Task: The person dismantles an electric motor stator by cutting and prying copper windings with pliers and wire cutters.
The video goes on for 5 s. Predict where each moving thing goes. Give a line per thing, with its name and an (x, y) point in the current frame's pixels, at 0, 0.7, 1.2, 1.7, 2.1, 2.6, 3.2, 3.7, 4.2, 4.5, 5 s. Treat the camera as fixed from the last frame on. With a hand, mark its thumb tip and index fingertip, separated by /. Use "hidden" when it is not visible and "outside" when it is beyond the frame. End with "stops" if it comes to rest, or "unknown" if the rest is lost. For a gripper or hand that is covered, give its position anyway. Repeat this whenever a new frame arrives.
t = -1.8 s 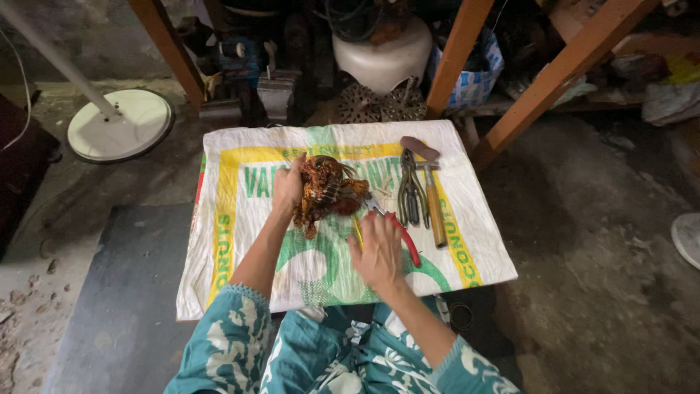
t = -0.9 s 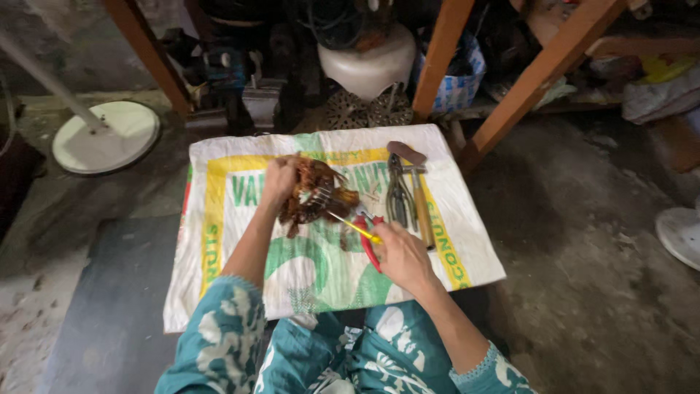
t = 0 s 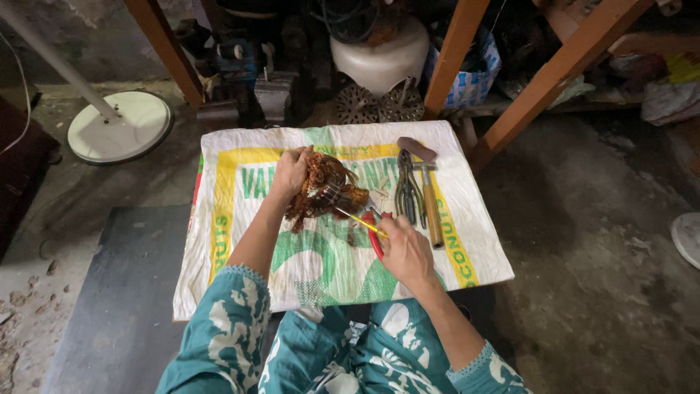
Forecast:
motor stator with copper windings: (324, 187) (323, 186) (322, 186) (316, 186) (315, 188) (309, 188) (322, 188) stops
yellow-handled screwdriver: (365, 223) (366, 221) (363, 215) (365, 217) (364, 218) (357, 221) (366, 221) (355, 233) (354, 245) stops
red-handled wire cutters: (374, 232) (374, 232) (374, 232) (374, 232) (374, 232) (374, 232) (374, 232) (374, 232) (362, 226) (344, 218) (347, 207)
left hand: (309, 148)/(307, 149) (309, 147)/(306, 151) (309, 146)/(308, 150) (300, 150)/(304, 153) (294, 155)/(302, 147) (290, 150)/(298, 156) (297, 151)/(297, 154) (298, 149)/(298, 152) (300, 149)/(297, 153) (304, 150)/(302, 154) (306, 150)/(301, 151)
right hand: (385, 238)/(381, 227) (386, 238)/(382, 224) (387, 228)/(384, 219) (385, 230)/(380, 218) (379, 232)/(372, 220) (367, 234)/(365, 222) (376, 253)/(375, 233) (353, 232)/(363, 223) (373, 245)/(387, 244) (377, 243)/(375, 224) (374, 224)/(374, 212)

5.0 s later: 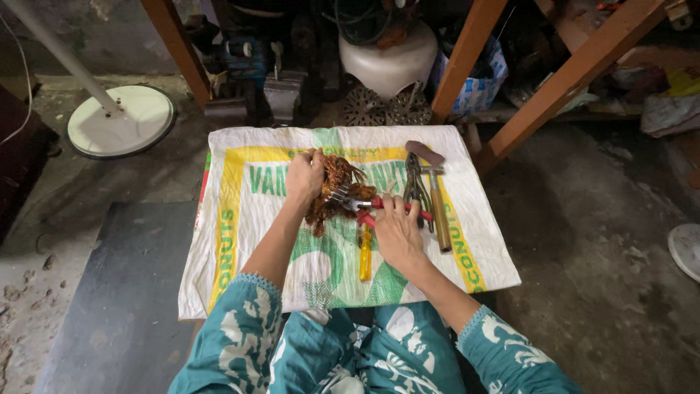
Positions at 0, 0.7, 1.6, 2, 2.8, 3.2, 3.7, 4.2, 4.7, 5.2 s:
motor stator with copper windings: (336, 189) (334, 190) (334, 190) (335, 190) (335, 190) (329, 192) (317, 202) (317, 204) (324, 205) (333, 199)
left hand: (319, 150)/(313, 152) (319, 149)/(312, 151) (319, 149)/(311, 151) (322, 149)/(314, 151) (320, 151)/(317, 155) (317, 154)/(318, 157) (295, 167)/(306, 168) (291, 170)/(308, 171) (287, 173)/(314, 177) (327, 154)/(327, 170)
right hand: (385, 227)/(385, 215) (386, 230)/(385, 214) (387, 236)/(385, 217) (388, 237)/(385, 220) (382, 228)/(385, 221) (384, 231)/(385, 225) (390, 230)/(387, 226) (392, 232)/(385, 232) (400, 242)/(398, 242) (402, 235)/(397, 223)

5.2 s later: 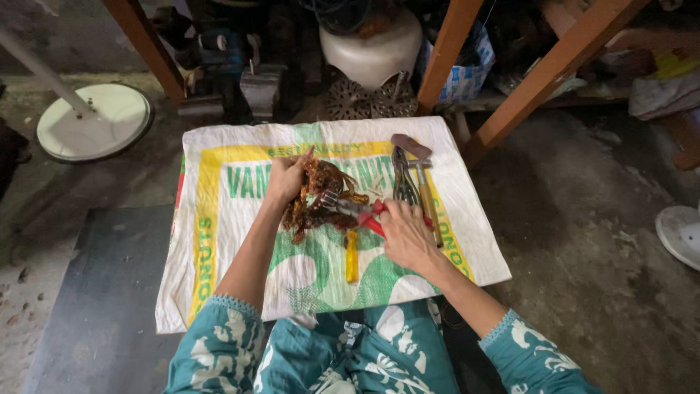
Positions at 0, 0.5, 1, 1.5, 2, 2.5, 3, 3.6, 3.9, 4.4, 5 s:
left hand: (310, 151)/(312, 166) (317, 151)/(312, 160) (316, 157)/(313, 161) stops
right hand: (391, 232)/(386, 220) (393, 238)/(387, 224) (394, 233)/(387, 219) (384, 228)/(382, 222) (395, 225)/(390, 217) (384, 219)/(383, 215) (393, 227)/(391, 223) (397, 235)/(390, 224) (392, 240)/(386, 221) (392, 231)/(385, 222) (390, 234)/(388, 231)

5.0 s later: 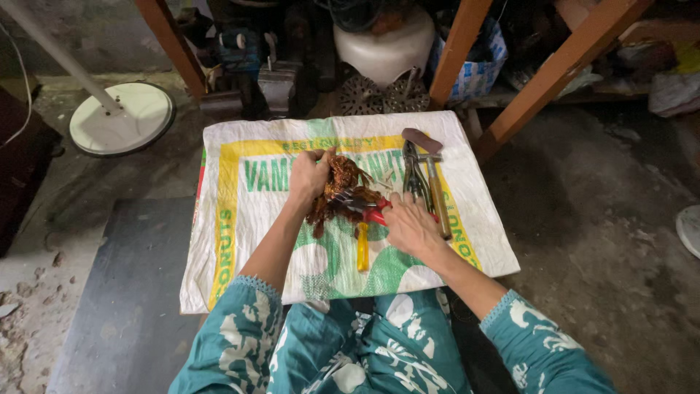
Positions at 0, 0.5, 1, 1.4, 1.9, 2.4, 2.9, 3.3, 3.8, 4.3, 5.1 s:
red-handled wire cutters: (377, 210) (371, 225) (366, 219) (372, 222) (387, 211) (395, 199) (382, 212) (389, 207) (393, 206) (393, 203) (391, 201)
left hand: (332, 150)/(328, 156) (338, 150)/(328, 158) (341, 155)/(332, 159) (336, 153)/(330, 158) (316, 150)/(313, 156) (312, 153)/(308, 173) (323, 151)/(317, 157) (324, 141)/(317, 148) (312, 144)/(309, 152) (315, 143)/(308, 153) (319, 140)/(310, 147)
right hand: (400, 225)/(398, 223) (375, 243)/(387, 238) (376, 235)/(379, 237) (379, 241)/(380, 241) (402, 232)/(403, 224) (394, 222)/(404, 216) (371, 236)/(390, 219) (380, 225)/(396, 215) (382, 223)/(398, 214) (383, 222)/(398, 212) (383, 216)/(395, 208)

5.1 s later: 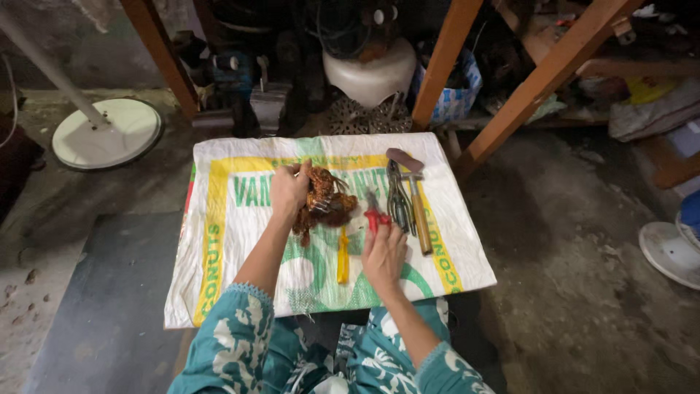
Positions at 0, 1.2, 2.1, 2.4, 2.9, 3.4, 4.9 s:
red-handled wire cutters: (376, 218) (357, 227) (351, 222) (346, 223) (345, 221) (344, 223) (356, 222)
right hand: (369, 232)/(380, 225) (368, 249)/(365, 230) (368, 239)/(362, 231) (358, 237)/(362, 231) (358, 235)/(362, 229) (367, 235)/(366, 231) (377, 244)/(372, 231)

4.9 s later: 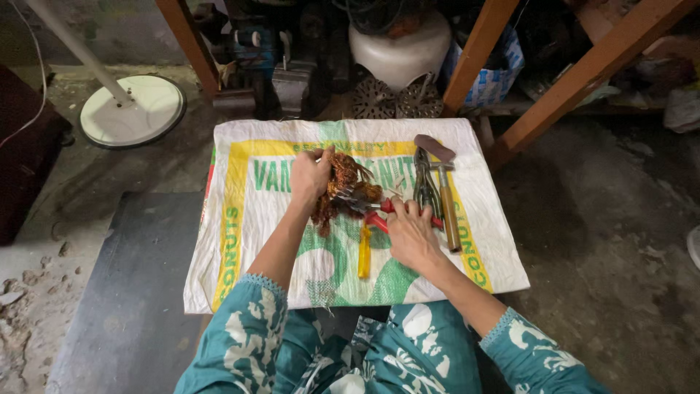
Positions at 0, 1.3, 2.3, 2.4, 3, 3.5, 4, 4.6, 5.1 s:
red-handled wire cutters: (381, 212) (374, 214) (385, 225) (391, 230) (410, 222) (419, 243) stops
right hand: (402, 237)/(397, 222) (394, 223)/(392, 224) (400, 244)/(396, 241) (409, 247)/(407, 245) (404, 251)/(413, 245) (360, 214)/(355, 202) (383, 193)/(380, 190) (351, 210)/(347, 188) (350, 212)/(344, 195)

